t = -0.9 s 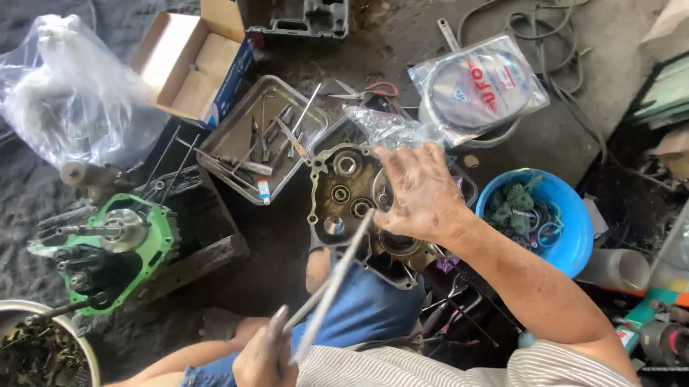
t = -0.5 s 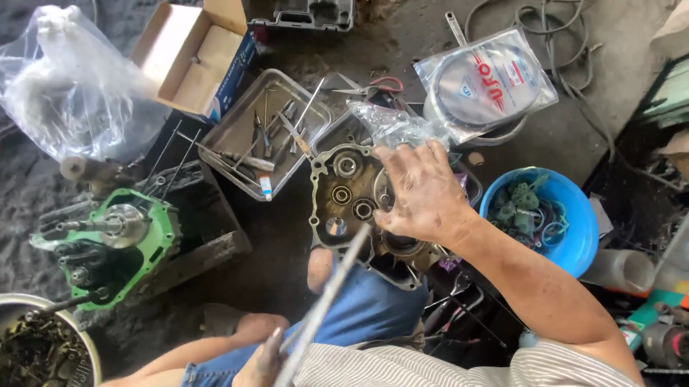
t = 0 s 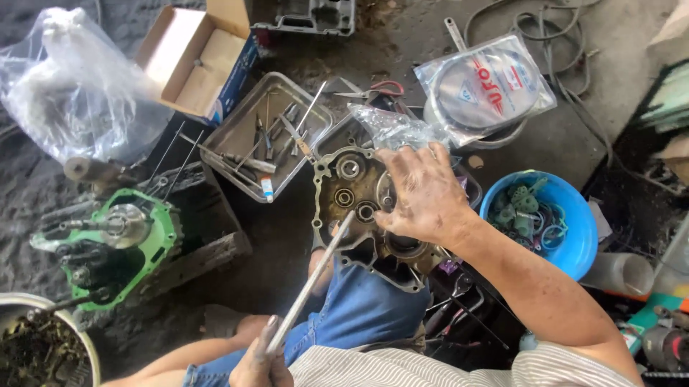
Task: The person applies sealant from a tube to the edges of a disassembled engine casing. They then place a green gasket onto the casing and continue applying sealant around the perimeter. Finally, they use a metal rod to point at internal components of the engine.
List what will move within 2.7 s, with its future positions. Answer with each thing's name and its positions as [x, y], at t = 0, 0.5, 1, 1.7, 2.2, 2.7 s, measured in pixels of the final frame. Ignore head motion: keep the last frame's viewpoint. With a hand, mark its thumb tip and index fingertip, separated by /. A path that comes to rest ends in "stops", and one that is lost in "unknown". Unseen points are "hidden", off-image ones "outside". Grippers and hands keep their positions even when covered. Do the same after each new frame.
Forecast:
metal T-handle wrench rod: [308, 288] [323, 285] [323, 297] [318, 292] [302, 278] [297, 279]
left hand: [278, 338]/[272, 315] [287, 327]/[291, 296] [267, 348]/[289, 316] [282, 334]/[287, 309] [269, 327]/[272, 301] [275, 327]/[271, 299]
right hand: [373, 216]/[378, 154] [372, 219]/[377, 154] [371, 218]/[372, 156] [374, 217]/[376, 154] [350, 208]/[363, 147] [354, 204]/[372, 151]

